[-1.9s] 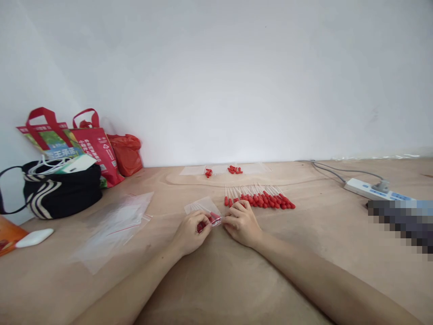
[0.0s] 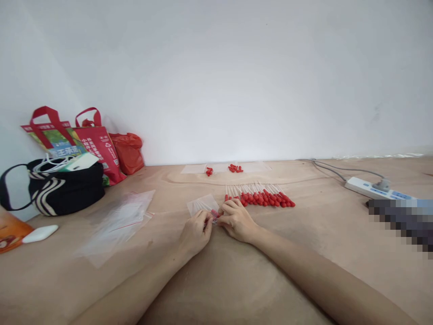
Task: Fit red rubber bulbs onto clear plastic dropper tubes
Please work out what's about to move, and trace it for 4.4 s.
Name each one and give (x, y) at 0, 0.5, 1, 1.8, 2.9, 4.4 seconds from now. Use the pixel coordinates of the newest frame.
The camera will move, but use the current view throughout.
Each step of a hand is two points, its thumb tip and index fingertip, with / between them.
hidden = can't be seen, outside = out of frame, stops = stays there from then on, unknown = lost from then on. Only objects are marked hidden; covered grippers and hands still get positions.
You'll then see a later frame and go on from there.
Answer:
clear zip bag: (204, 209) (206, 206) (207, 208) (214, 224) stops
bunch of red-bulb droppers: hidden hidden hidden (215, 221) (217, 224) (229, 218)
left hand: (211, 217)/(212, 224) (215, 219)/(216, 225) (206, 211)/(207, 215) (212, 237)/(215, 217) (212, 233)/(208, 225) (211, 232)/(215, 215)
right hand: (219, 222)/(219, 226) (218, 217)/(218, 220) (219, 224)/(217, 226) (229, 219)/(222, 216) (228, 225)/(225, 226) (224, 226)/(222, 220)

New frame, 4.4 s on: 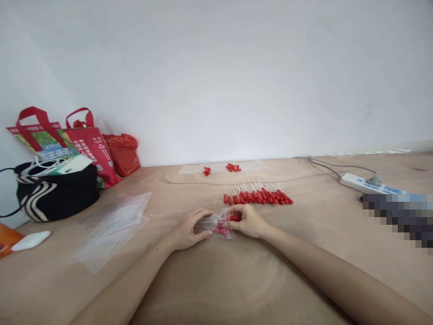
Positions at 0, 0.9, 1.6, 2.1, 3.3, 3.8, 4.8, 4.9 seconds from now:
bunch of red-bulb droppers: (229, 218) (236, 218) (243, 181) (227, 197) (221, 199) stops
left hand: (211, 233)/(214, 215) (211, 233)/(215, 218) (210, 233)/(215, 217) (211, 234)/(214, 217) (223, 200)/(218, 189) (224, 206)/(222, 191) (220, 229)/(225, 215) (220, 228)/(225, 213)
right hand: (224, 226)/(222, 220) (235, 224)/(231, 219) (240, 183)/(237, 178) (228, 193)/(222, 192) (229, 193)/(229, 191) (250, 214)/(248, 215) (227, 238)/(220, 224) (226, 241)/(219, 226)

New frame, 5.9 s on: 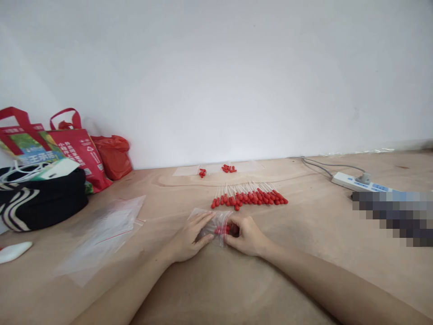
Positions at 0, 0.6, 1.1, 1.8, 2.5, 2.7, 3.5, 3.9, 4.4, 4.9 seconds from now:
clear zip bag: (210, 227) (209, 228) (206, 229) (204, 232) (203, 231) (198, 226) (122, 218) (121, 222) stops
small bunch of red-bulb droppers: (222, 230) (249, 213) (229, 193) (227, 199) (230, 198) (230, 198) (230, 198) (230, 198) hidden hidden
red rubber bulb: hidden hidden hidden hidden hidden hidden (214, 204) (214, 204) (210, 202) (223, 214)
clear dropper tube: hidden hidden hidden hidden hidden hidden hidden hidden (216, 193) (236, 211)
left hand: (211, 236)/(215, 214) (211, 244)/(221, 231) (223, 257)/(230, 232) (222, 259)/(229, 232) (195, 227)/(187, 212) (184, 217)/(177, 203) (139, 215)/(134, 211) (168, 205)/(166, 204) (207, 205)/(208, 207) (216, 218)/(219, 217)
right hand: (227, 237)/(224, 234) (251, 206)/(250, 204) (226, 185)/(221, 182) (222, 202)/(221, 198) (258, 227)/(251, 225) (259, 227)/(252, 225) (256, 226)/(250, 224) (250, 218)/(252, 220) (239, 215)/(242, 217) (241, 218)/(239, 201)

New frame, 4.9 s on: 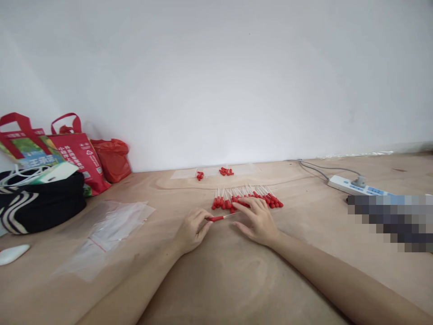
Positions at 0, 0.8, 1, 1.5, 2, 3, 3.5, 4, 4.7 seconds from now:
red rubber bulb: (217, 218) (222, 224) (222, 224) (222, 226) (210, 218) (199, 213) hidden hidden (199, 214)
clear dropper tube: (231, 215) (227, 224) (228, 225) (230, 225) (235, 220) (240, 224) stops
red rubber bulb: (214, 206) (214, 206) (214, 206) (214, 206) (214, 206) (214, 206) (214, 206) (216, 199) (221, 234)
clear dropper tube: hidden hidden hidden hidden hidden hidden (216, 193) (221, 190) (236, 231)
left hand: (211, 222)/(214, 220) (223, 226)/(227, 222) (223, 227)/(227, 224) (219, 225)/(223, 229) (208, 220)/(212, 221) (202, 216)/(198, 211) (214, 209)/(212, 203) (216, 198)/(213, 200) (215, 235)/(216, 234)
right hand: (235, 222)/(233, 205) (230, 226)/(228, 223) (232, 226)/(233, 227) (234, 226)/(235, 229) (241, 220)/(241, 223) (233, 231)/(238, 223) (237, 225)/(237, 220) (246, 221)/(244, 223) (238, 232)/(235, 230)

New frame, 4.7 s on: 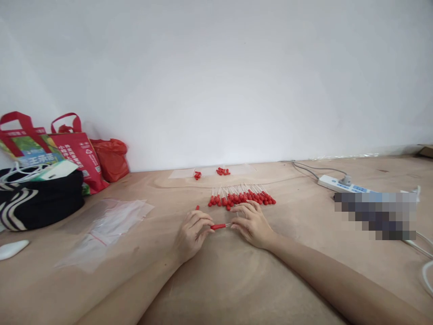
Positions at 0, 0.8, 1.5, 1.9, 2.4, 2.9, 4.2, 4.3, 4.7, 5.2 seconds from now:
red rubber bulb: (217, 227) (219, 232) (178, 207) (188, 209) (193, 210) stops
clear dropper tube: (231, 225) (228, 230) (239, 206) (235, 210) (237, 218) (236, 219) (235, 210) stops
red rubber bulb: hidden hidden (210, 203) (210, 203) (210, 203) (210, 203) (205, 204) (207, 215) (214, 223) (214, 230)
clear dropper tube: hidden hidden hidden hidden hidden (213, 192) (211, 189) (217, 202) (227, 221) (224, 225)
left hand: (212, 228)/(213, 227) (217, 232)/(219, 234) (179, 210)/(181, 205) (194, 209)/(189, 210) (193, 208)/(191, 211) (194, 209)/(191, 210) (203, 207)/(201, 212) (204, 217)/(202, 219) (210, 225)/(209, 224) (212, 230)/(214, 233)
right hand: (233, 225)/(230, 224) (234, 229)/(233, 232) (245, 213)/(239, 209) (239, 212)/(238, 217) (225, 232)/(229, 216) (226, 241)/(228, 209) (243, 212)/(236, 209) (244, 209)/(239, 201) (232, 225)/(228, 220) (232, 227)/(228, 228)

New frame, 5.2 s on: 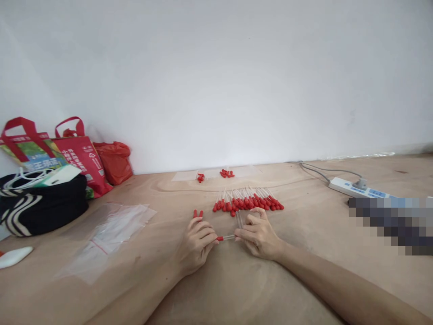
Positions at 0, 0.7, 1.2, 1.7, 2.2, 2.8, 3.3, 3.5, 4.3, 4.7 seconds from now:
red rubber bulb: (219, 238) (179, 211) (182, 213) (191, 217) (185, 214) (184, 202) stops
clear dropper tube: (230, 237) (246, 213) (247, 221) (246, 225) (246, 221) stops
red rubber bulb: (215, 209) (215, 209) (215, 209) (215, 209) (216, 206) (217, 218) (223, 230) (225, 233) (187, 208) (187, 213)
clear dropper tube: hidden hidden hidden (220, 198) (223, 196) (233, 209) (236, 228) (235, 233) (249, 214) (248, 223)
left hand: (217, 239)/(219, 241) (183, 211)/(183, 207) (191, 209)/(189, 211) (187, 211)/(186, 211) (220, 207)/(217, 203) (213, 219)/(213, 219) (225, 234)/(225, 224) (225, 235)/(224, 236) (187, 210)/(188, 207) (180, 206)/(184, 204)
right hand: (238, 236)/(234, 237) (254, 217)/(247, 215) (247, 223)/(247, 223) (243, 238)/(242, 220) (244, 227)/(242, 214) (245, 223)/(247, 198) (239, 231)/(235, 227) (239, 234)/(239, 234) (257, 219)/(249, 214) (254, 221)/(247, 218)

